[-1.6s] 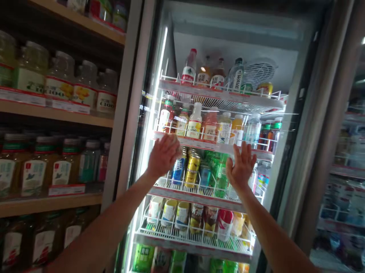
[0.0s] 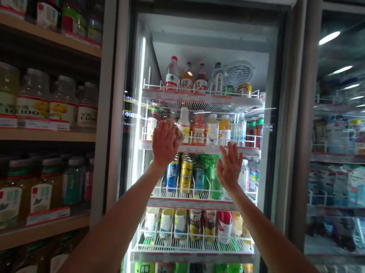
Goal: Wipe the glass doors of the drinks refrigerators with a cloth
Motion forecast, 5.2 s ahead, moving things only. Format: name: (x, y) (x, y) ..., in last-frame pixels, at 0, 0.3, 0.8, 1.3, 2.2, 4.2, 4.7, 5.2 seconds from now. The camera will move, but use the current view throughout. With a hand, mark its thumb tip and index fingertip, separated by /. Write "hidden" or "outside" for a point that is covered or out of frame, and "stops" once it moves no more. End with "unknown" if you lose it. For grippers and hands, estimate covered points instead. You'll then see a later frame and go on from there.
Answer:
small beige cloth: (177, 136) (192, 144) (184, 138) (190, 135) (243, 111) (254, 141) (260, 146) hidden
left hand: (181, 141)/(181, 128) (190, 147)/(194, 136) (192, 148)/(193, 135) (167, 137)/(163, 121) (167, 141)/(164, 124) (168, 144)/(164, 128) (170, 153)/(163, 137) (171, 156)/(164, 140)
right hand: (218, 159)/(220, 146) (219, 160)/(220, 146) (218, 159)/(220, 145) (182, 150)/(184, 136) (234, 121)/(237, 105) (240, 151)/(244, 138) (244, 157)/(250, 144) unknown

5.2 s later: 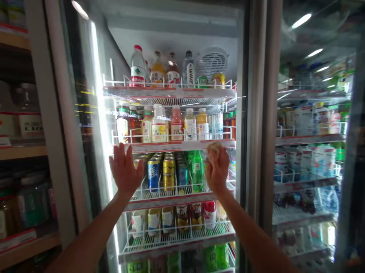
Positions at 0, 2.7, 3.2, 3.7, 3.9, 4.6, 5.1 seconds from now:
small beige cloth: hidden (225, 166) (215, 165) (199, 163) (192, 162) (163, 165) (132, 149)
left hand: (143, 161)/(130, 146) (148, 177)/(142, 163) (148, 183)/(142, 169) (148, 183)/(142, 170) (147, 185)/(142, 171) (144, 187)/(141, 172) (106, 195)/(99, 179)

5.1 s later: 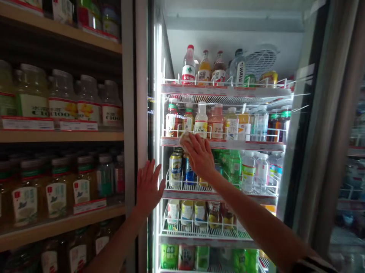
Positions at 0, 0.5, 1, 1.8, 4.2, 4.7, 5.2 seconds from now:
small beige cloth: (187, 140) (161, 140) (156, 141) (157, 94) (291, 79) (274, 77) (260, 78)
left hand: (163, 178)/(161, 164) (142, 173)/(138, 158) (149, 155)/(146, 141) (153, 114)/(149, 99) unknown
right hand: (187, 159)/(181, 145) (167, 161)/(155, 150) (167, 145)/(154, 135) (165, 102)/(153, 92) (268, 91)/(271, 75) (261, 89)/(263, 75) unknown

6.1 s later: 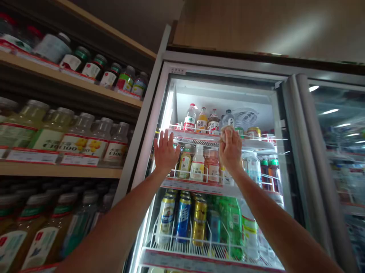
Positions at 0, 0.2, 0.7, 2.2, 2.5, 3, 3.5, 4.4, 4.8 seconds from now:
small beige cloth: (227, 134) (195, 147) (229, 145) hidden (256, 159) (223, 160) (225, 173) (212, 148) (206, 144)
left hand: (179, 145)/(172, 133) (179, 145)/(173, 133) (184, 152)/(183, 139) (203, 167)/(201, 152) (202, 167)/(201, 153) (201, 166)/(201, 153) (223, 160)/(224, 153) (215, 152)/(213, 151) (212, 152)/(211, 142)
right hand: (220, 144)/(221, 130) (202, 156)/(198, 141) (230, 155)/(227, 141) unknown

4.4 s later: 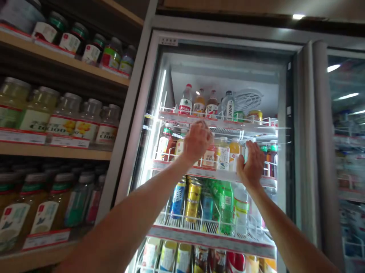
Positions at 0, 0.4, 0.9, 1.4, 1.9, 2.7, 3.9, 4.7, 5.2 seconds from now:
small beige cloth: (204, 130) (198, 127) (182, 124) (184, 126) (196, 135) (179, 126) (183, 135) (187, 140) (165, 132)
left hand: (207, 135)/(206, 134) (204, 135)/(205, 125) (191, 133)/(191, 121) (189, 135)/(190, 123) (199, 146)/(204, 134) (189, 139)/(191, 127) (193, 148)/(195, 136) (188, 150)/(193, 139) (170, 145)/(174, 134)

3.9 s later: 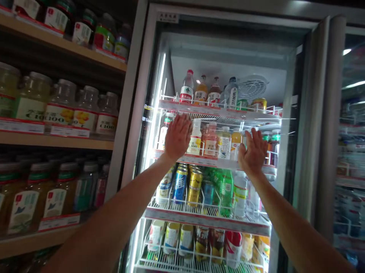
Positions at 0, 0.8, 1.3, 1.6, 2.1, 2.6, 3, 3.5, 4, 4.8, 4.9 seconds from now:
small beige cloth: (185, 124) (189, 129) (167, 121) (183, 142) (199, 141) (190, 121) (212, 133) (206, 128) (217, 136) (223, 151) (219, 146)
left hand: (195, 137)/(197, 125) (191, 139)/(195, 128) (172, 134)/(175, 123) (179, 152)/(186, 142) (197, 148)/(204, 138) (199, 134)/(202, 122) (213, 145)/(221, 135) (211, 143)/(218, 132) (216, 145)/(224, 136) (215, 154)/(226, 147) (213, 153)/(224, 146)

